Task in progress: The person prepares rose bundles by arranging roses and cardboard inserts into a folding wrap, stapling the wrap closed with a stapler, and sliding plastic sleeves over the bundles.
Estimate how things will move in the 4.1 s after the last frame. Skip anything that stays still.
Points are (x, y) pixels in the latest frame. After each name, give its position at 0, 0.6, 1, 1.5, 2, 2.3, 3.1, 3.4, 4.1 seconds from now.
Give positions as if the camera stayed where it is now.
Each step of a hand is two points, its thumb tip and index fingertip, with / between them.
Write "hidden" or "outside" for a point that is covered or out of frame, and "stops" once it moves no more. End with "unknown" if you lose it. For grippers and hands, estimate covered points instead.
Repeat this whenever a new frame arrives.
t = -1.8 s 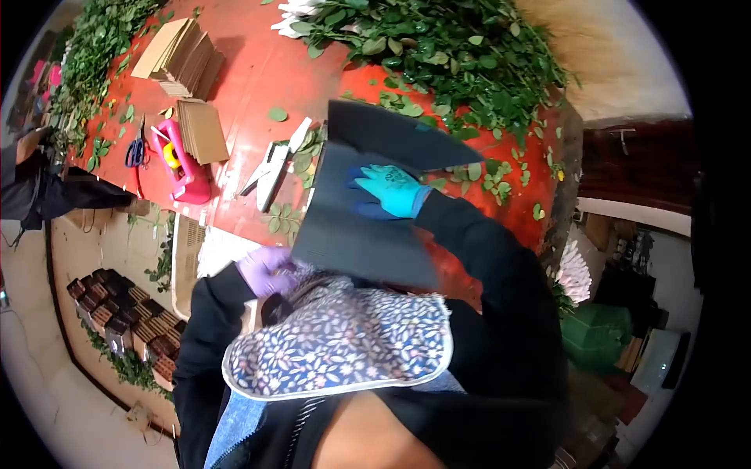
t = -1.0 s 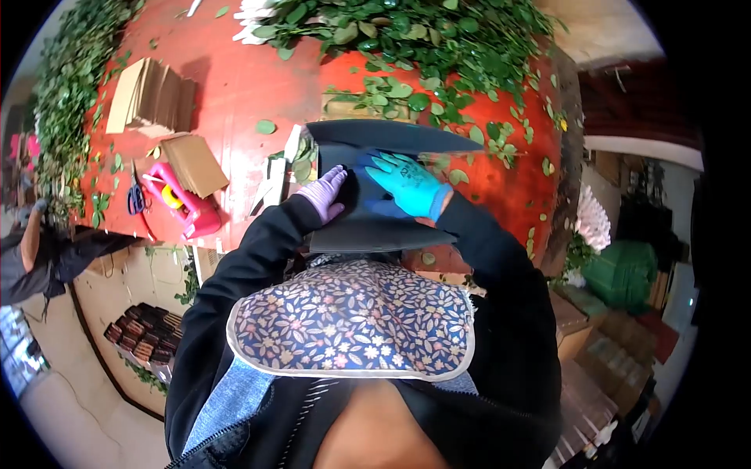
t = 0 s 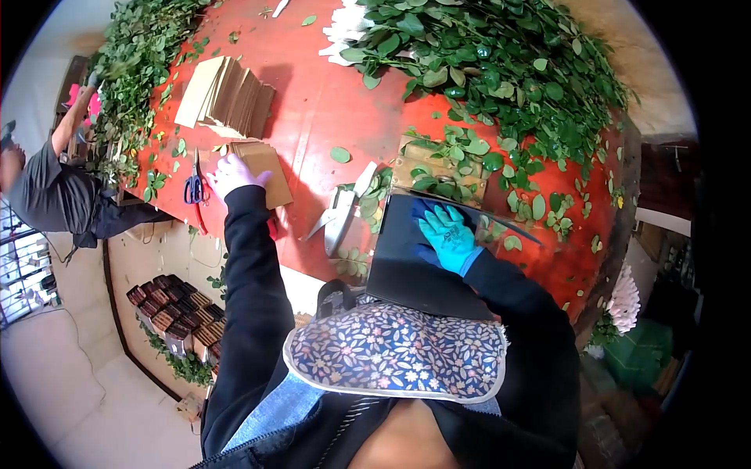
black corrugated wrap sheet: (425, 246) (426, 240) (428, 238) (444, 234) (437, 230) (438, 234) (440, 237) stops
brown cardboard insert: (265, 176) (255, 167) (254, 171) (411, 224) (415, 216) (407, 222) (409, 227) (410, 221) (410, 238)
left hand: (262, 175)/(228, 155) (258, 172)/(237, 155) (242, 173)/(234, 169) (395, 223)/(402, 225) (406, 217)/(401, 215) (404, 222)/(399, 220) (404, 216)/(406, 204) (399, 223)/(399, 204) (401, 232)/(402, 212)
right hand: (420, 251)/(419, 219) (422, 242)/(420, 211) (423, 241)/(423, 212) (434, 240)/(428, 214) (425, 226)/(434, 219) (417, 242)/(411, 210) (421, 240)/(419, 210) (455, 271)/(439, 260) outside

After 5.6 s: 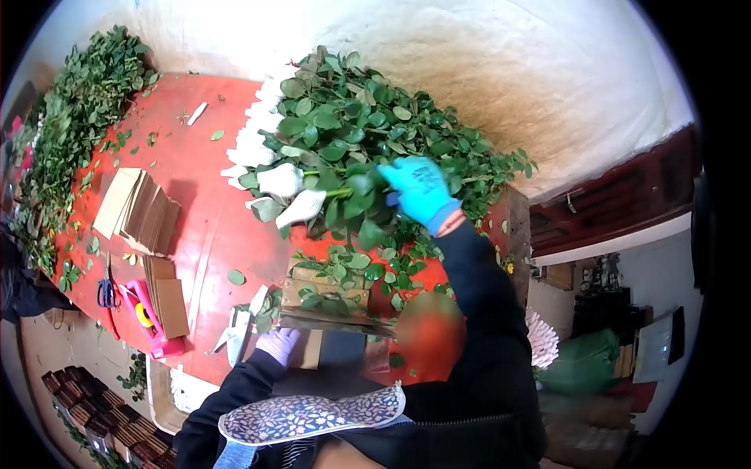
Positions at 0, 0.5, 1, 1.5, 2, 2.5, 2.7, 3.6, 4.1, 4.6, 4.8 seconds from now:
black corrugated wrap sheet: (338, 349) (337, 349) (339, 346) (338, 343) (340, 341) (337, 342) (336, 344) (336, 341) (329, 342) (330, 337) (321, 353)
brown cardboard insert: (306, 348) (305, 349) (304, 345) (302, 342) (303, 343) (305, 345) (305, 345) (306, 344) (303, 352) (300, 361) (298, 365)
bunch of roses: (381, 188) (358, 159) (361, 193) (355, 205) (554, 167) (631, 233) (659, 287) (570, 223) (385, 357) (389, 370) (405, 355)
left hand: (298, 353)/(294, 334) (293, 348)/(295, 330) (296, 351)/(297, 329) (295, 351)/(299, 325) (295, 350)/(299, 326) (295, 352)/(300, 326) (294, 353)/(299, 327) (295, 351)/(300, 325) (294, 343)/(298, 324) (296, 337)/(302, 320) (314, 352)/(325, 342)
right hand: (392, 193)/(385, 173) (371, 174)/(360, 127) (377, 210)/(364, 191) (369, 208)/(360, 195) (541, 205)/(553, 178) (624, 253)/(638, 244) (675, 311)/(685, 301) (566, 259)/(571, 245) (429, 385)/(417, 364) (423, 383)/(411, 366) (436, 375)/(432, 365)

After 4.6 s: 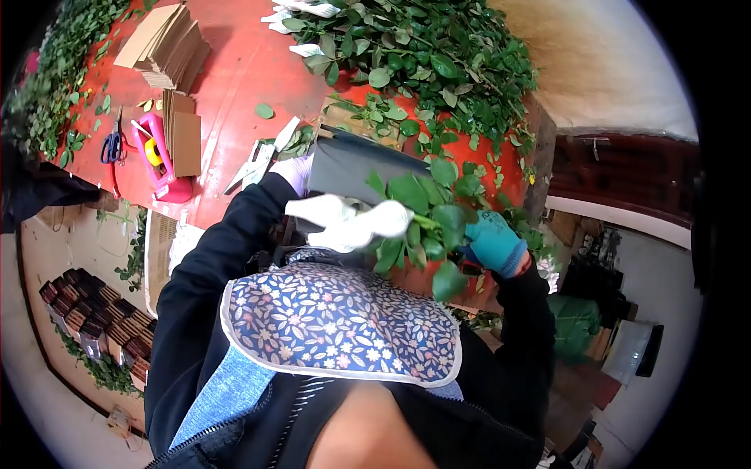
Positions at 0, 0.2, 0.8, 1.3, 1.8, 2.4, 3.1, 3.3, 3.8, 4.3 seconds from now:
bunch of roses: (428, 223) (446, 209) (416, 200) (411, 218) (419, 223) (395, 198) (397, 211) (390, 208) (395, 207) (426, 221)
left hand: (323, 180)/(333, 162) (351, 186)/(363, 177) (308, 181)/(330, 163) (302, 179)/(331, 156) (312, 117)/(345, 97) (321, 180)/(327, 176) (322, 182)/(329, 170) (323, 190)/(333, 172) (327, 205)/(336, 189) (318, 206)/(333, 193)
right hand: (462, 246)/(454, 222) (477, 240)/(474, 227) (442, 229)/(443, 217) (432, 235)/(429, 212) (437, 248)/(433, 222) (422, 192)/(417, 183) (420, 232)/(418, 209) (408, 235)/(410, 213) (424, 212)/(421, 200) (478, 235)/(478, 230)

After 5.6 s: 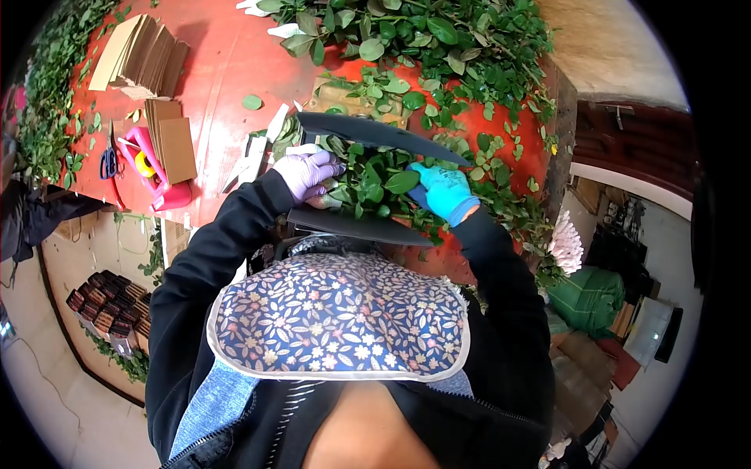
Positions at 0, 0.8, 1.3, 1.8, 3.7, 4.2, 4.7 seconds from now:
bunch of roses: (399, 185) (408, 182) (408, 185) (416, 192) (407, 180) (396, 183) (400, 184)
left hand: (322, 187)/(344, 169) (316, 189)/(335, 167) (313, 163)/(323, 152) (325, 188)/(340, 159) (329, 164)/(334, 143) (321, 168)/(335, 144) (327, 172)/(335, 148)
right hand: (414, 190)/(414, 169) (432, 168)/(434, 163) (431, 176)/(422, 158) (427, 176)/(419, 169) (439, 166)/(434, 154) (374, 171)/(372, 144) (375, 168)/(374, 153)

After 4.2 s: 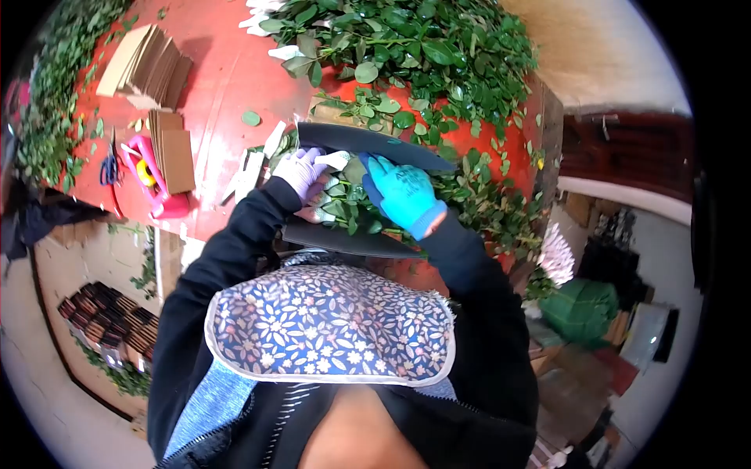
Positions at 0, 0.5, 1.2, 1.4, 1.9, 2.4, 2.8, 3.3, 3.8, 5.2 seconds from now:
bunch of roses: (393, 199) (397, 201) (393, 198) (391, 200) (390, 203) (386, 204) (387, 207) (386, 204) (374, 196) (393, 199)
white mesh bud sleeves: (333, 159) (338, 166) (336, 172) (302, 157) (290, 160) (278, 164) (268, 167) (239, 170) hidden hidden
left hand: (320, 185)/(334, 161) (325, 188)/(334, 164) (325, 177)/(321, 172) (283, 166)/(280, 164) (307, 152)/(305, 157) (286, 173)/(285, 168) (257, 176)/(257, 177) (227, 200)/(228, 196) (192, 282)/(189, 278) (190, 279)/(189, 276)
right hand: (373, 187)/(370, 160) (373, 185)/(372, 171) (373, 184)/(365, 163) (371, 185)/(367, 165) (368, 185)/(365, 163) (369, 185)/(365, 164) (367, 183)/(365, 163) (368, 185)/(367, 163) (371, 187)/(367, 163) (345, 224)/(352, 224)

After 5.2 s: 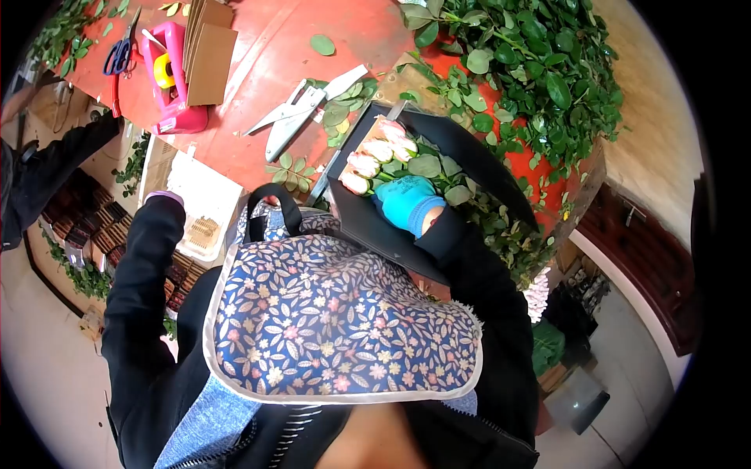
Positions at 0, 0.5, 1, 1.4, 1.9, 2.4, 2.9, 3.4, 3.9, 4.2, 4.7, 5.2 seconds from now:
left hand: (184, 201)/(183, 196) (349, 185)/(369, 192) (348, 191)/(371, 191) (359, 179)/(378, 163) (366, 173)/(351, 171) (365, 171)/(380, 162) (358, 168)/(373, 168) (360, 172)/(370, 170) (357, 170)/(380, 172) (358, 171)/(374, 174) (377, 164)/(397, 159) (382, 151)/(390, 141)
right hand: (382, 198)/(387, 201) (381, 194)/(388, 195) (387, 185)/(388, 182) (394, 180)/(401, 179) (393, 167)/(398, 159) (398, 178)/(402, 159) (420, 180)/(427, 168) (412, 195)/(417, 189) (410, 157)/(414, 139) (408, 154)/(406, 135) (408, 154)/(405, 138) (408, 195)/(407, 192)

